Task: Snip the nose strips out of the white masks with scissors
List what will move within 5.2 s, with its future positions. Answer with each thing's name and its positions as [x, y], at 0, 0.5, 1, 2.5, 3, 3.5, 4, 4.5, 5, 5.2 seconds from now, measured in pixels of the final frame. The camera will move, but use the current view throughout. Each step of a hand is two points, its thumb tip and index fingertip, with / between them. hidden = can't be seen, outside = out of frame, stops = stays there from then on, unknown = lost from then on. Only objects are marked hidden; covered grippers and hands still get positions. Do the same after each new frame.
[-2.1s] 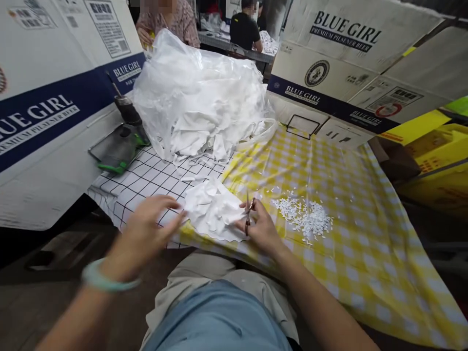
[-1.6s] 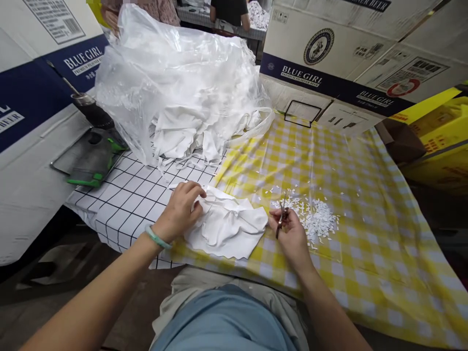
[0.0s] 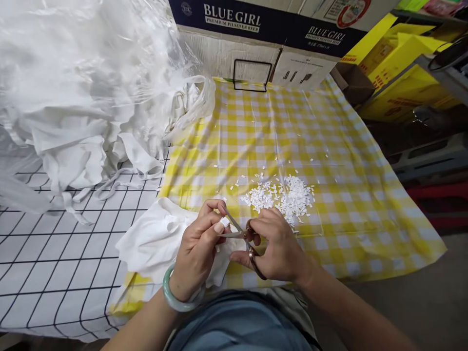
metal scissors: [245, 237] [246, 235] [248, 235] [241, 208] [264, 321] outside [277, 226] [240, 216] [224, 202] [227, 215]
white fabric mask: [165, 242] [168, 237] [171, 234] [192, 246] [194, 250] [187, 246] [183, 250] [186, 240] [183, 252] [163, 255]
left hand: [222, 220]/[227, 237] [226, 224]/[234, 242] [233, 223]/[241, 238] [148, 248]/[148, 254] [187, 235]/[189, 229] [239, 262]/[247, 264] [196, 255]/[203, 287] [216, 237]/[214, 220] [181, 262]/[173, 260] [173, 246]/[198, 254]
right hand: [230, 254]/[255, 247] [230, 252]/[255, 247] [232, 247]/[258, 248] [224, 210]/[230, 206] [245, 337]/[250, 333] outside [249, 236]/[255, 228] [229, 227]/[230, 215] [211, 214]/[215, 207] [198, 227]/[208, 220]

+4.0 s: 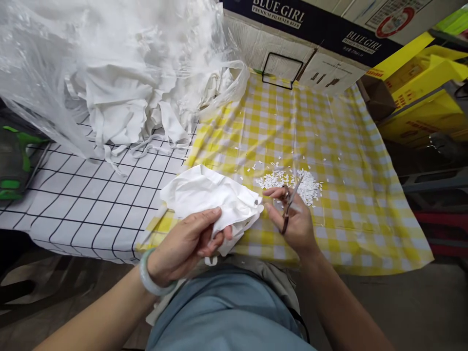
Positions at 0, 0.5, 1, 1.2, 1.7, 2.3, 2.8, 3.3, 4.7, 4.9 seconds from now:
metal scissors: [290, 200] [255, 191] [247, 173] [255, 178] [244, 201] [235, 188] [246, 213] [245, 212] [263, 224] [221, 220]
white fabric mask: [214, 201] [207, 201] [213, 205] [206, 199] [206, 207] [218, 221] [199, 210] [197, 206] [220, 221] [213, 221]
left hand: [223, 207]/[225, 232] [233, 204]/[232, 191] [212, 208]/[205, 206] [210, 192]/[225, 206] [204, 199]/[208, 214] [204, 180]/[220, 195] [229, 196]/[233, 215] [233, 198]/[238, 216] [225, 215]/[225, 204] [202, 217]/[217, 211]
right hand: [264, 205]/[270, 200] [245, 198]/[246, 189] [235, 181]/[239, 176] [230, 183]/[238, 180] [214, 217]/[221, 190] [208, 194]/[216, 192] [227, 227]/[253, 222] [227, 224]/[252, 222] [244, 237]/[254, 205] [233, 222]/[228, 217]

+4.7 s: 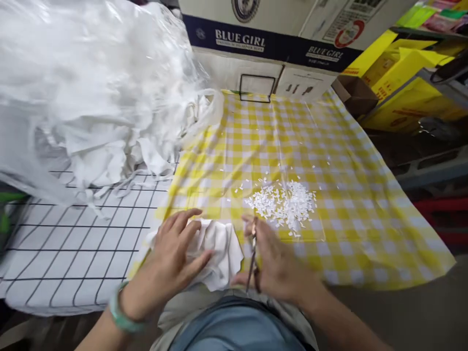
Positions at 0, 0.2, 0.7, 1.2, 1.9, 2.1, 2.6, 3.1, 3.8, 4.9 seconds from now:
metal scissors: [253, 253] [208, 257] [259, 118] [186, 175] [165, 227] [196, 204] [203, 213] [250, 238] [255, 238] [290, 226]
white fabric mask: [212, 252] [206, 252] [233, 145] stops
white fabric mask: hidden hidden hidden [141, 209] [150, 242] [153, 232] [167, 235] [189, 214] [200, 210] [213, 212]
left hand: [211, 250]/[211, 236] [186, 256]/[201, 248] [183, 149]/[179, 148] [122, 192]/[149, 195] [117, 245]/[136, 243] [145, 272]/[154, 276] [155, 270]/[163, 288] [218, 225]/[229, 240] [237, 228]/[245, 241] [266, 235]/[269, 249]
right hand: [235, 272]/[241, 233] [222, 255]/[214, 252] [245, 126]/[261, 123] [163, 199]/[178, 177] [164, 243]/[164, 229] [184, 213]/[191, 201] [176, 237]/[199, 218] [228, 252]/[243, 233] [239, 253]/[264, 252] [268, 236]/[277, 244]

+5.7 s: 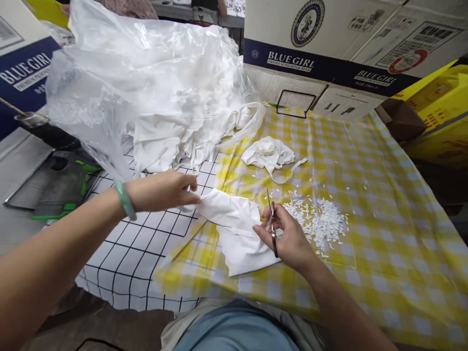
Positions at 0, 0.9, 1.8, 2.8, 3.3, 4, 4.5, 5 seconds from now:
metal scissors: [272, 219] [242, 210] [257, 225] [258, 246] [258, 247] [274, 245] [325, 249] [313, 120]
white fabric mask: [240, 229] [229, 229] [230, 231] [224, 229] [223, 226] [225, 228] [253, 248] [278, 131]
left hand: [200, 196]/[190, 198] [182, 263]/[213, 274] [236, 257]/[243, 268] [240, 232]/[247, 249] [243, 234]/[248, 253] [264, 233]/[270, 250] [266, 242]/[261, 239] [268, 136]/[276, 130]
right hand: [256, 228]/[266, 221] [216, 217]/[221, 213] [235, 239]/[239, 231] [241, 266]/[264, 259] [242, 263]/[268, 261] [260, 254]/[285, 263] [295, 254]/[308, 239] [300, 139]/[305, 132]

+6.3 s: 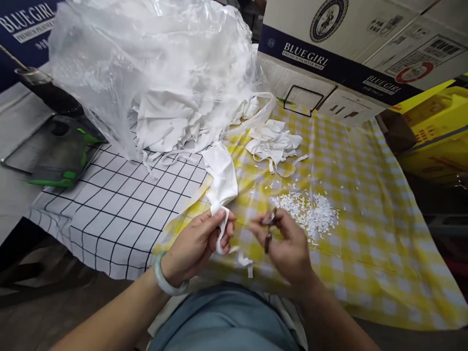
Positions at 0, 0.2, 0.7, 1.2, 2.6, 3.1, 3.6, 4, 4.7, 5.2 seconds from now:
metal scissors: [270, 226] [239, 207] [240, 188] [265, 205] [284, 234] [309, 217] [290, 203] [273, 192] [307, 185] [223, 202]
white fabric mask: [221, 180] [219, 190] [222, 180] [228, 183] [241, 189] [243, 213] [242, 213] [241, 213] [253, 212] [213, 211]
left hand: [231, 210]/[238, 220] [231, 227]/[240, 238] [233, 222]/[231, 240] [241, 197]/[252, 213] [283, 217]/[286, 232] [230, 188]/[234, 190] [222, 160]/[224, 167] [218, 191]/[234, 189] [225, 185]/[233, 186] [182, 196]/[192, 200]
right hand: [249, 229]/[256, 224] [233, 215]/[239, 205] [235, 202]/[241, 192] [244, 216]/[250, 209] [275, 239]/[295, 251] [293, 217]/[302, 220] unknown

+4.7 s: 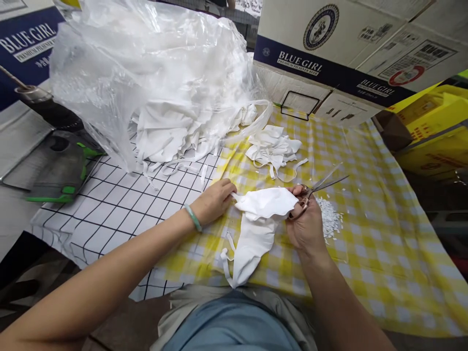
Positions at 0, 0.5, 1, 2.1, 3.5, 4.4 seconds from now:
metal scissors: [311, 192] [227, 213] [228, 188] [249, 225] [276, 243] [315, 99]
white fabric mask: [257, 222] [218, 224] [227, 231] [221, 238] [237, 223] [301, 98]
left hand: [228, 194]/[235, 195] [186, 210]/[196, 214] [197, 211]/[197, 220] [226, 214]/[236, 233] [270, 227]/[272, 246] [272, 124]/[282, 114]
right hand: [280, 198]/[294, 194] [218, 220]/[226, 208] [215, 216]/[225, 207] [230, 243]/[253, 239] [265, 251]/[286, 263] [296, 123]/[300, 122]

